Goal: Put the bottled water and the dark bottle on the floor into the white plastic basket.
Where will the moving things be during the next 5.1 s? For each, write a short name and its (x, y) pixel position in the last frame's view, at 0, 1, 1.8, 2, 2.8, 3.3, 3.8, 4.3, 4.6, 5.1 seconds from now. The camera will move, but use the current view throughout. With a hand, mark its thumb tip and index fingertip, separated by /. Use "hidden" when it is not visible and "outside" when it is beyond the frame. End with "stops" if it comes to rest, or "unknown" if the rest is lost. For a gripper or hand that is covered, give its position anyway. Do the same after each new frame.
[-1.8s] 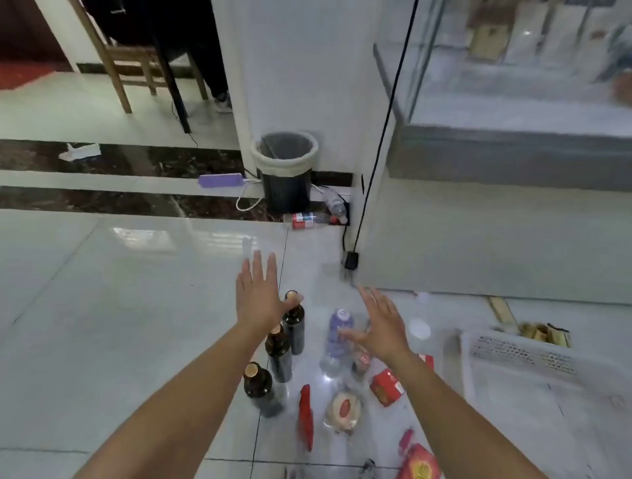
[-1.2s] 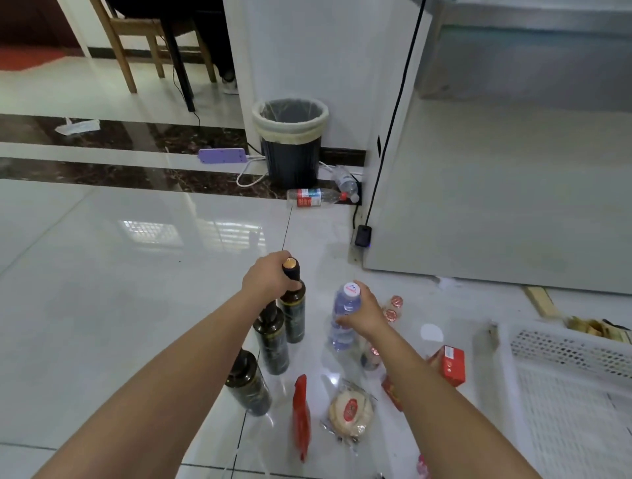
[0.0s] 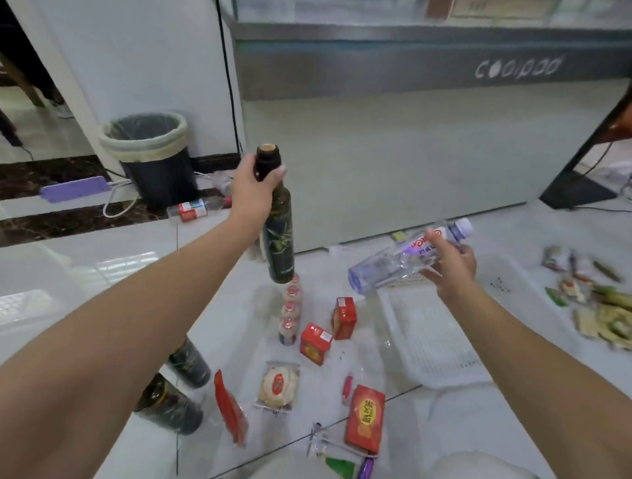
dark olive oil bottle: (276, 222) (455, 319) (443, 367) (438, 364) (420, 358) stops
clear water bottle: (407, 258) (468, 341) (448, 307) (434, 310) (430, 305) stops
dark olive oil bottle: (188, 361) (188, 361) (188, 361) (188, 361) (188, 361) (188, 361) (187, 346) (350, 219) (474, 248) (444, 330)
dark olive oil bottle: (168, 405) (168, 405) (168, 405) (168, 405) (168, 405) (168, 405) (162, 397) (224, 274) (366, 219) (442, 277)
left hand: (282, 166)/(274, 158) (502, 303)/(496, 305) (447, 374)/(443, 352) (443, 365)/(437, 352) (224, 266)/(199, 237) (91, 424)/(90, 354) (175, 408)/(156, 382) (252, 282)/(231, 256) (386, 234)/(378, 208) (451, 292)/(444, 271)
right hand: (423, 231)/(441, 238) (494, 320)/(485, 329) (475, 284)/(474, 291) (462, 293)/(464, 301) (329, 244)/(341, 240) (165, 323)/(162, 287) (165, 341)/(171, 312) (378, 196)/(381, 194) (501, 234)/(502, 237) (478, 324)/(466, 332)

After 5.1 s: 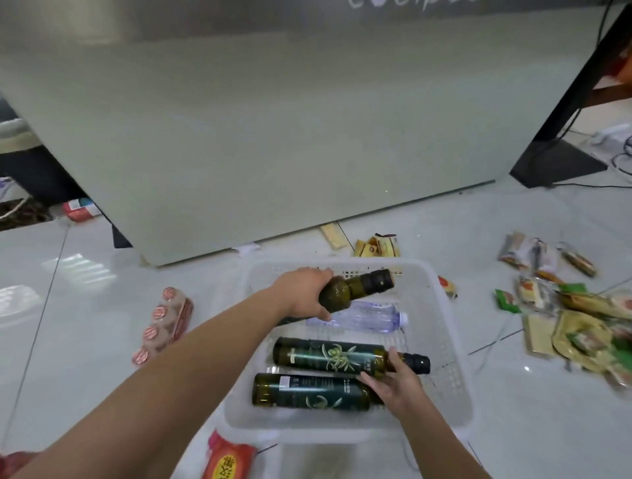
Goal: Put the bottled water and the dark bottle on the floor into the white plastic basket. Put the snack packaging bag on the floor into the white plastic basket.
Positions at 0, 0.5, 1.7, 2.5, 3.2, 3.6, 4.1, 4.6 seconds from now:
dark olive oil bottle: (344, 358) (348, 367) (334, 368) stops
dark olive oil bottle: (331, 294) (327, 334) (339, 335) stops
silvery white snack bag: hidden hidden outside outside outside outside outside (563, 231)
left hand: (334, 317)/(332, 286) (337, 329)/(341, 296) unknown
right hand: (384, 350)/(376, 357) (401, 353)/(397, 372) unknown

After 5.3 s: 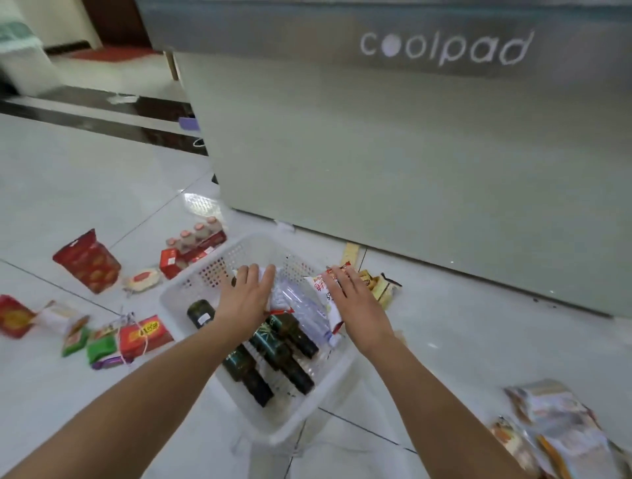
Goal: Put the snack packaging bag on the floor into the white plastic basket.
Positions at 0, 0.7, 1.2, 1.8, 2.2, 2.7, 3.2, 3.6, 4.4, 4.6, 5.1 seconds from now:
white and red snack bag: (328, 299) (326, 336) stops
silvery white snack bag: (259, 301) (287, 335) stops
long yellow snack pack: outside outside outside outside outside outside outside outside (178, 259) (236, 282) (224, 295)
light green snack pack: outside outside outside outside outside outside outside outside (319, 203) (297, 256) (278, 296)
left hand: (271, 310)/(271, 260) (328, 325)/(331, 264) (547, 449)/(576, 379) outside outside outside unknown
right hand: (354, 310)/(328, 263) (389, 330)/(372, 277) outside outside outside outside unknown

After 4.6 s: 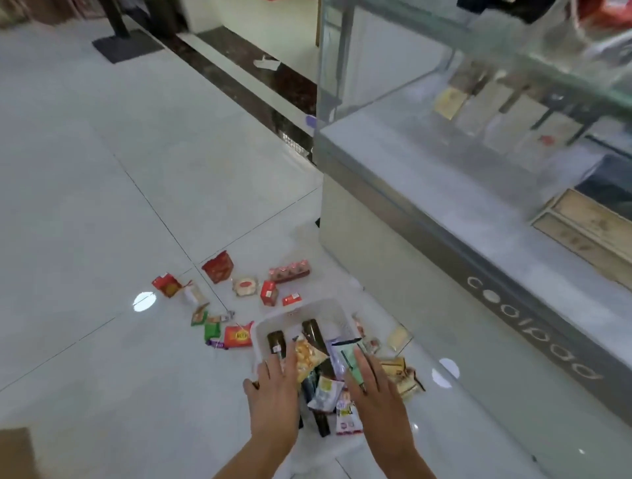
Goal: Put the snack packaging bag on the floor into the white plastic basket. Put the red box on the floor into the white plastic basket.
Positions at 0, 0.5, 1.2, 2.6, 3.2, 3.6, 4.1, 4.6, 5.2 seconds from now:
long yellow snack pack: (306, 358) (293, 333) stops
light green snack pack: (353, 360) (328, 359) stops
red box with yellow logo: (269, 292) (269, 292) (269, 292) (269, 292) (262, 296) (261, 296) (259, 291) (279, 319) (280, 326)
red box with yellow logo: (238, 336) (238, 336) (238, 336) (238, 336) (244, 334) (245, 335) (246, 338) (285, 364) (290, 359)
left hand: (275, 387)/(285, 335) (271, 384)/(263, 317) (23, 196)/(6, 91) (213, 253)/(232, 234) (256, 287)/(272, 291) (251, 285)/(263, 291) (254, 286)/(267, 276) (272, 316)/(282, 303) (262, 298)/(284, 290)
right hand: (369, 427)/(348, 374) (334, 421)/(349, 386) (247, 213)/(284, 190) (214, 314)/(231, 334) (238, 323)/(256, 348) (236, 327)/(245, 345) (234, 333)/(244, 342) (268, 351)/(280, 373) (263, 336)/(281, 358)

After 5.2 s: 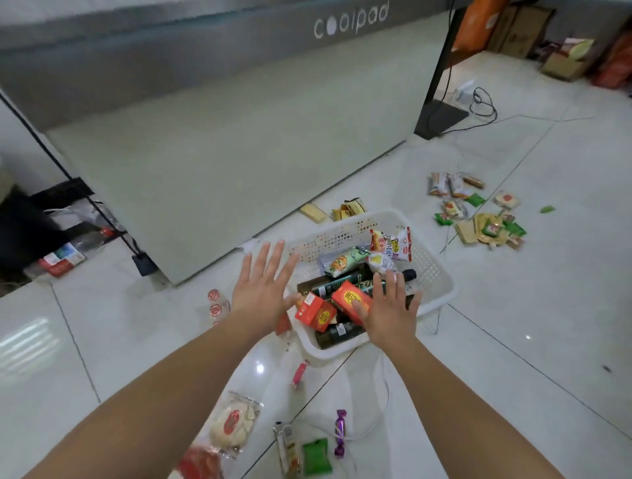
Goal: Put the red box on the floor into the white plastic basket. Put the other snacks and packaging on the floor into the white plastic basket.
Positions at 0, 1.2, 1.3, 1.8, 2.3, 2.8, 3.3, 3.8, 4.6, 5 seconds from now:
white and orange snack packet: (457, 185) (457, 185) (457, 185) (457, 185) (457, 185) (457, 185) (457, 185) (457, 191) (432, 235) (402, 263)
white and orange snack packet: (438, 184) (438, 184) (438, 184) (438, 184) (438, 184) (438, 184) (438, 184) (438, 187) (426, 178) (403, 194)

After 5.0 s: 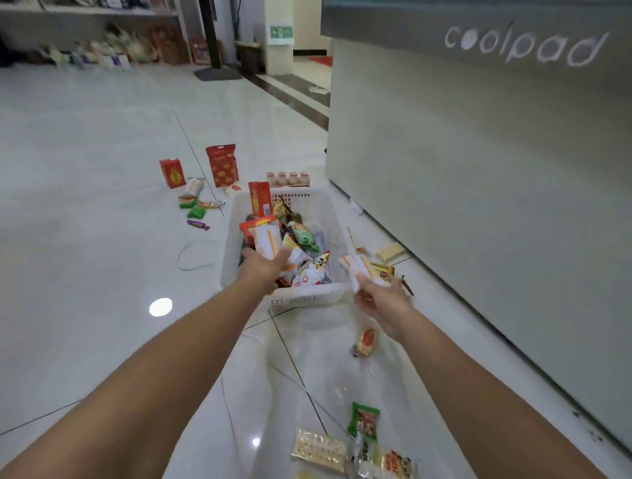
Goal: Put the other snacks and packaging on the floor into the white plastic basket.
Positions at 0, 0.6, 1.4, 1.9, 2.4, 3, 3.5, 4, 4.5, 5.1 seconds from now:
white and orange snack packet: (362, 271) (326, 268) stops
small green packet with red label: (363, 421) (363, 421) (369, 448) (368, 442) (318, 352) (256, 271) (248, 286) hidden hidden hidden
clear wrapped pastry packet: (385, 461) (385, 461) outside outside (396, 381) (327, 275) (295, 275) stops
small green packet with red label: outside outside outside outside outside outside outside outside outside (284, 468)
left hand: (288, 245)/(257, 253) (380, 426)/(360, 378) (370, 454)/(362, 438) (356, 437)/(361, 419) (313, 354)/(310, 343) (256, 263)/(251, 270) (342, 355)/(319, 324) outside/(352, 457) outside/(309, 422) (311, 446)/(291, 448)
right hand: (357, 273)/(376, 278) (379, 419)/(401, 392) outside/(400, 462) outside (403, 397)/(405, 388) (320, 279)/(322, 282) (375, 352)/(389, 355) outside outside outside

